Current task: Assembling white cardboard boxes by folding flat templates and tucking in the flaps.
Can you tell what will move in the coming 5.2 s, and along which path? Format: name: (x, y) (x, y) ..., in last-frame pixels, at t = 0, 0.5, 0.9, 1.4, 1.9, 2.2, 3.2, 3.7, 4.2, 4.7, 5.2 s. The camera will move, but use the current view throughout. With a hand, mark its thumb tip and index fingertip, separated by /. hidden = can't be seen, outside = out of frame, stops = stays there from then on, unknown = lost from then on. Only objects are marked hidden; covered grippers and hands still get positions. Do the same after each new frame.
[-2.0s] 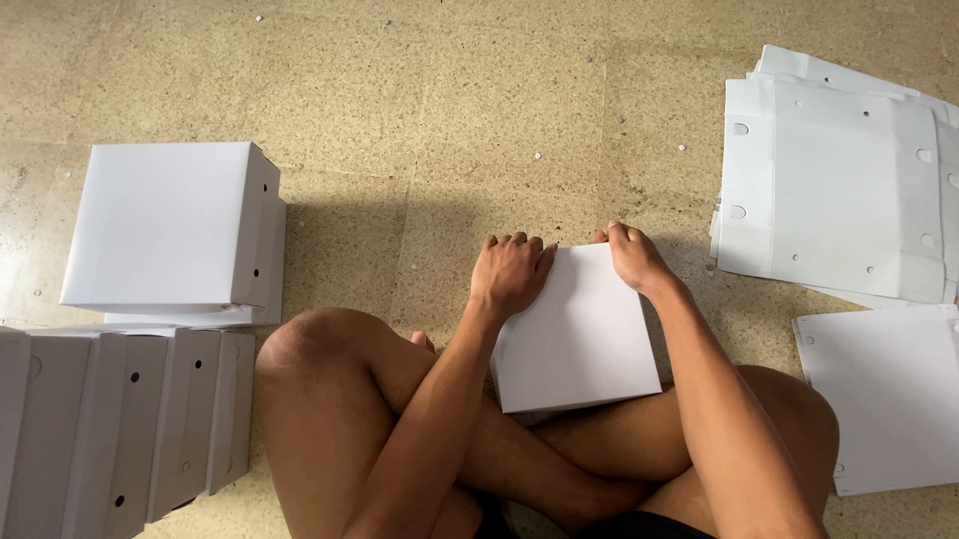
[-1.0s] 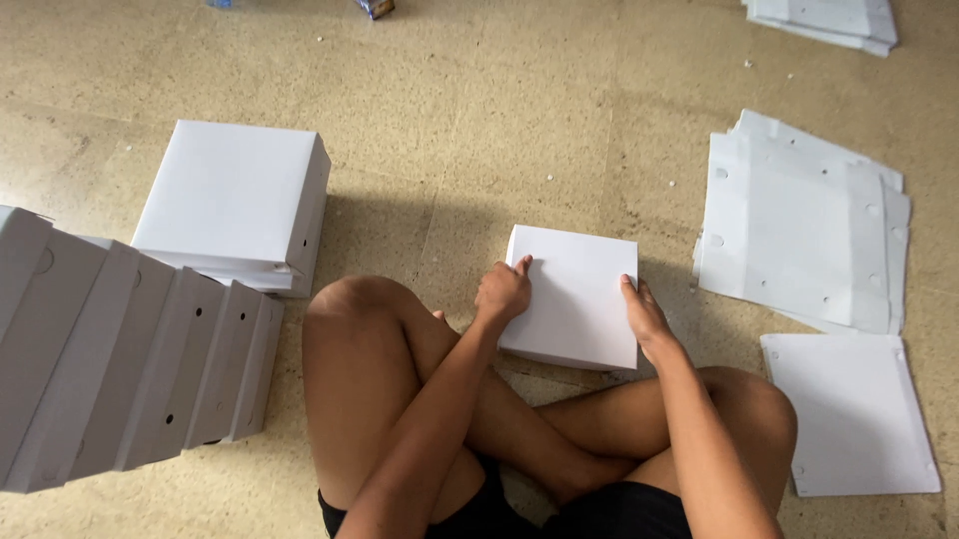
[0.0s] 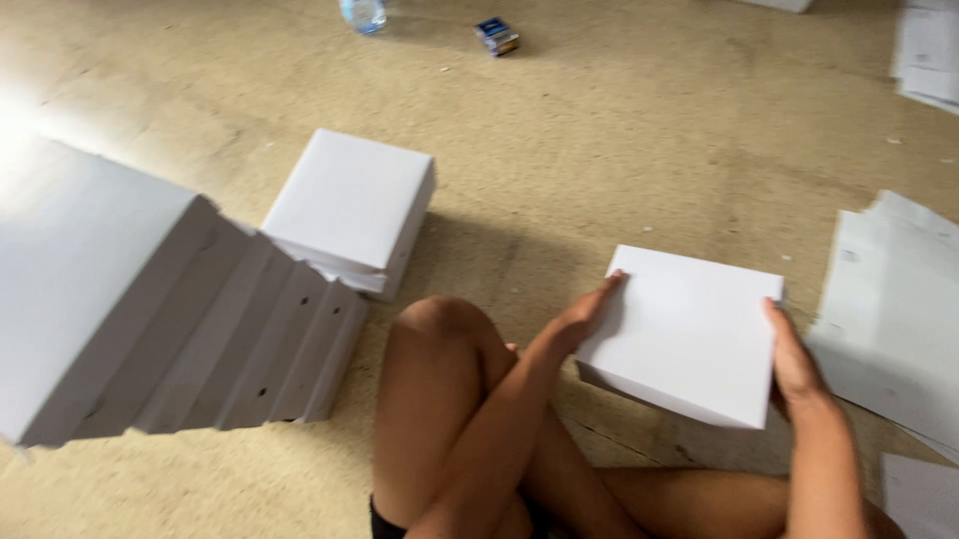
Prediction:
closed white cardboard box: (686, 335) (568, 110) (343, 162) (391, 143) stops
cardboard box base template with holes: (902, 317) (902, 317) (902, 317) (902, 317) (902, 317) outside (686, 266) (662, 250) (641, 259) (624, 262) (634, 267)
left hand: (616, 275)/(623, 275) (453, 227)/(441, 204) (395, 219)/(339, 239) (681, 267)/(680, 218) (688, 392)/(705, 343) (696, 392)/(705, 338) (602, 275)/(581, 225) (632, 300)/(643, 302) (623, 325)/(659, 326) (691, 351)/(693, 353) (709, 348)/(701, 348)
right hand: (770, 304)/(763, 300) (642, 132)/(635, 127) (420, 129)/(422, 152) (676, 224)/(692, 217) (815, 358)/(883, 353) (867, 339)/(870, 346) (778, 361)/(758, 376) (764, 328)/(735, 347) (731, 329)/(726, 343) (714, 328)/(705, 339) (701, 337)/(696, 344)

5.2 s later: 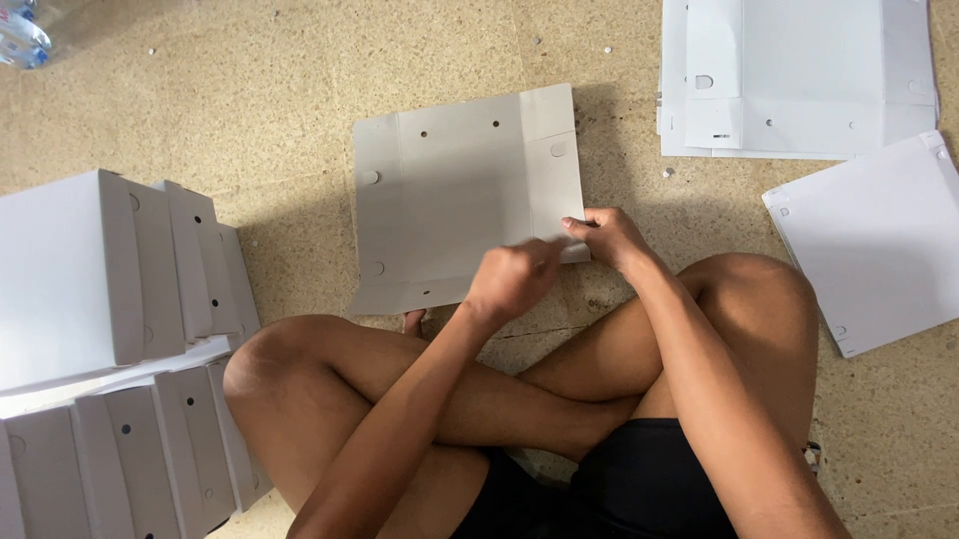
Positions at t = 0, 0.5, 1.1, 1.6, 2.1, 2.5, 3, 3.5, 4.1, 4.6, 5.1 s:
cardboard box base template with holes: (465, 199) (462, 197) (461, 191) (459, 190) (449, 195) (443, 200) (445, 194) (449, 198) (475, 214) (473, 233) (476, 221)
left hand: (558, 256)/(553, 258) (541, 277)/(545, 245) (530, 234)/(531, 239) (529, 235)/(535, 232) (512, 232)/(525, 227) (516, 242)/(522, 233) (518, 243)/(530, 229) (523, 254)/(532, 229) (545, 258)/(541, 253) (542, 152)/(570, 127) (537, 123)/(540, 120)
right hand: (567, 226)/(569, 232) (548, 242)/(552, 238) (551, 244)/(551, 228) (546, 235)/(550, 214) (539, 237)/(538, 223) (532, 234)/(529, 225) (538, 239)/(538, 218) (541, 242)/(550, 240) (567, 186)/(578, 174) (579, 190)/(574, 180) (578, 179)/(571, 181)

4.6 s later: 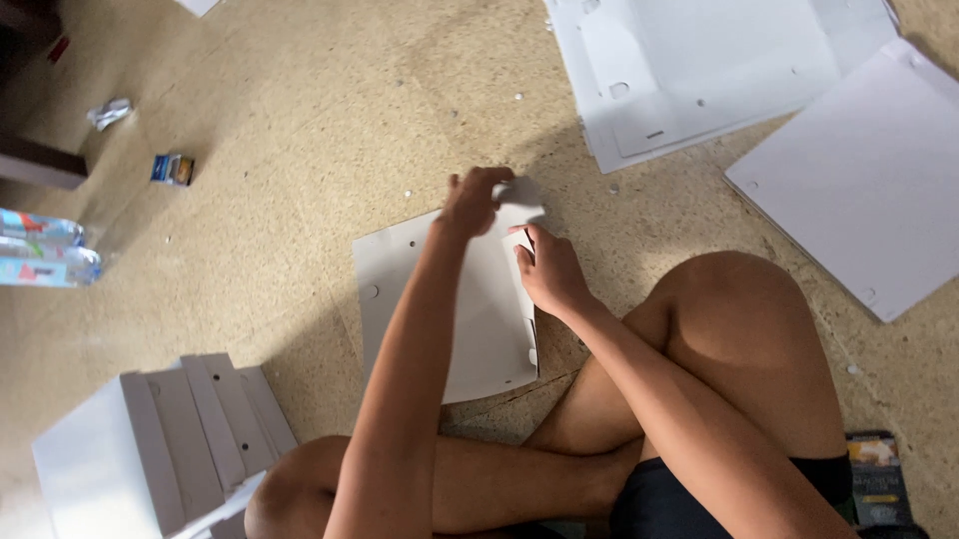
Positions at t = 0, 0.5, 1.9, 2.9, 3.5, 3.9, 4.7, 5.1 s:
cardboard box base template with holes: (457, 307) (451, 301) (424, 317) (419, 318) (422, 322) (472, 280) (447, 285) (437, 286)
left hand: (495, 208)/(512, 176) (463, 198)/(461, 197) (468, 270)/(491, 249) (492, 263)/(489, 248) (498, 269)/(498, 252) (550, 338)/(550, 349) (538, 292)/(529, 275) (523, 288)/(500, 262)
right hand: (519, 249)/(513, 239) (517, 237)/(516, 238) (503, 255)/(512, 263) (491, 259)/(490, 256) (493, 256)/(505, 240) (529, 241)/(537, 239) (552, 224)/(556, 238) (507, 262)/(516, 269)

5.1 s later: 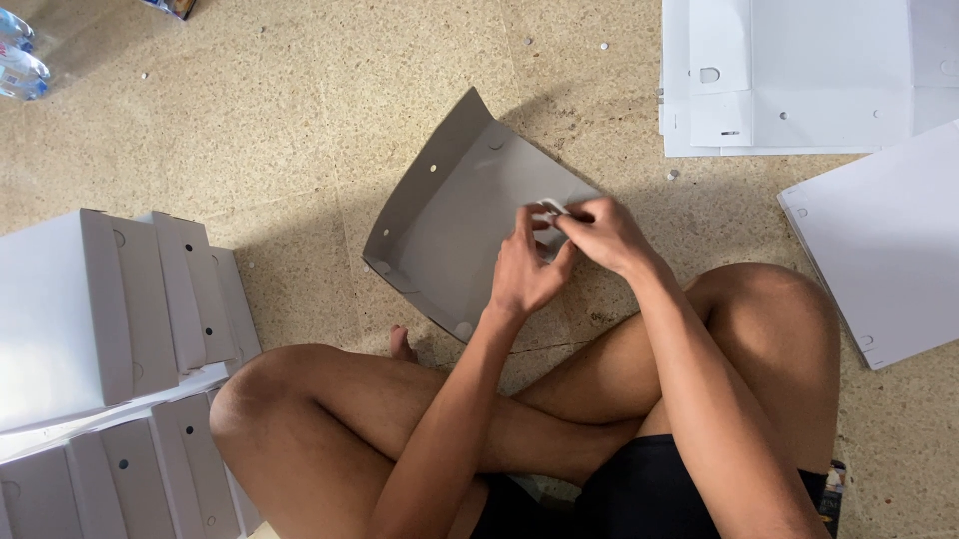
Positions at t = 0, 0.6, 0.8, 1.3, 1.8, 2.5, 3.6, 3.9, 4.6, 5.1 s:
cardboard box base template with holes: (474, 222) (458, 237) (454, 240) (443, 211) (432, 207) (432, 213) (427, 218) (432, 214) (481, 250) (481, 280)
left hand: (573, 247)/(548, 215) (536, 222)/(537, 262) (552, 231)/(559, 229) (485, 223)/(498, 251) (494, 221)/(507, 245) (502, 231)/(509, 240) (509, 236)/(509, 222) (515, 245)/(515, 216) (528, 219)/(540, 247) (542, 227)/(540, 206)
right hand: (553, 217)/(556, 228) (554, 229)/(570, 210) (558, 230)/(577, 204) (546, 229)/(546, 227) (522, 240)/(524, 224) (523, 235)/(530, 219) (514, 245)/(511, 223) (530, 240)/(527, 225) (554, 223)/(566, 237) (559, 215)/(559, 219)

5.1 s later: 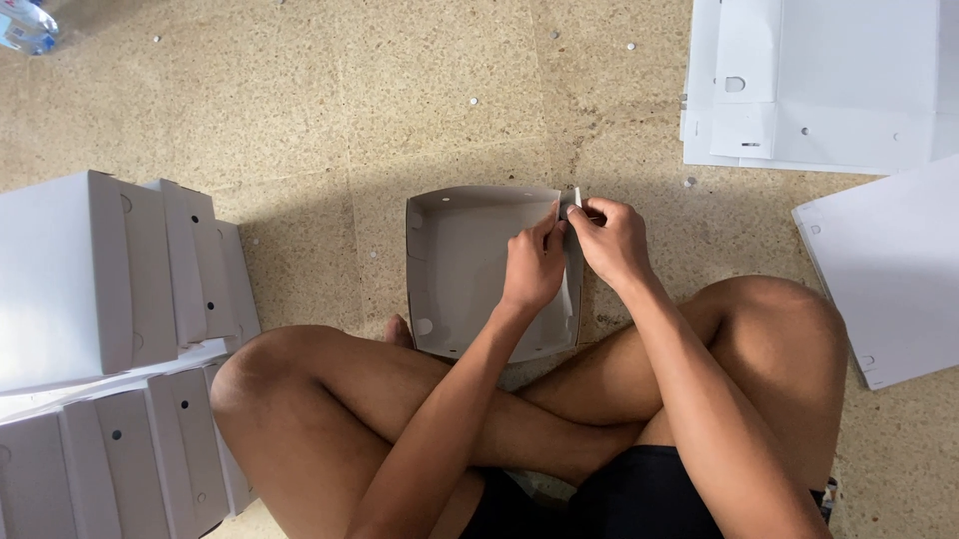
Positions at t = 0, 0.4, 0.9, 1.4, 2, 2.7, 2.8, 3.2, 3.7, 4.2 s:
cardboard box base template with holes: (489, 274) (491, 273) (491, 277) (485, 276) (491, 276) (475, 280) (475, 281) (496, 283) (512, 301) (480, 296)
left hand: (558, 225)/(556, 204) (544, 219)/(554, 201) (573, 226)/(554, 204) (573, 227)/(558, 203) (550, 216)/(551, 206) (557, 218)/(547, 194) (554, 218)/(546, 194) (518, 216)/(518, 183) (446, 222)/(463, 184) (460, 338)/(390, 240)
right hand: (573, 215)/(572, 219) (564, 208)/(568, 223) (564, 206)/(569, 209) (566, 208)/(569, 215) (555, 204)/(567, 207) (568, 206)/(560, 214) (543, 218)/(551, 210) (576, 223)/(584, 197) (583, 227)/(566, 208) (546, 389)/(554, 245)

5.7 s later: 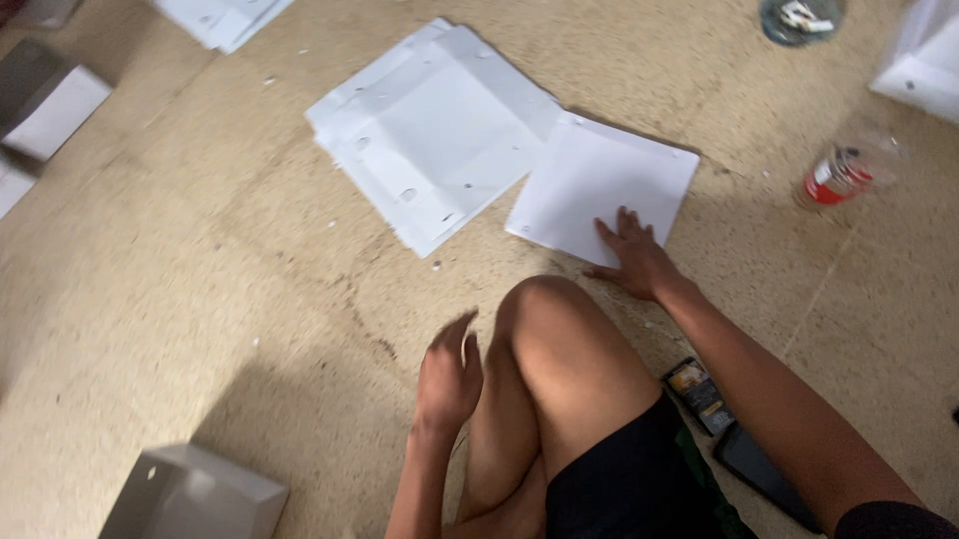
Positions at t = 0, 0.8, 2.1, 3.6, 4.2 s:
white cardboard lid template: (604, 190) (625, 191) (352, 348) (384, 399) (358, 399)
left hand: (468, 338)/(479, 311) (589, 278)/(586, 272) (287, 437)/(255, 408) (319, 321)/(320, 318) (312, 335)/(304, 323)
right hand: (581, 270)/(596, 220) (616, 242)/(616, 242) (347, 371)/(339, 330) (360, 332)/(367, 336) (336, 334)/(341, 322)

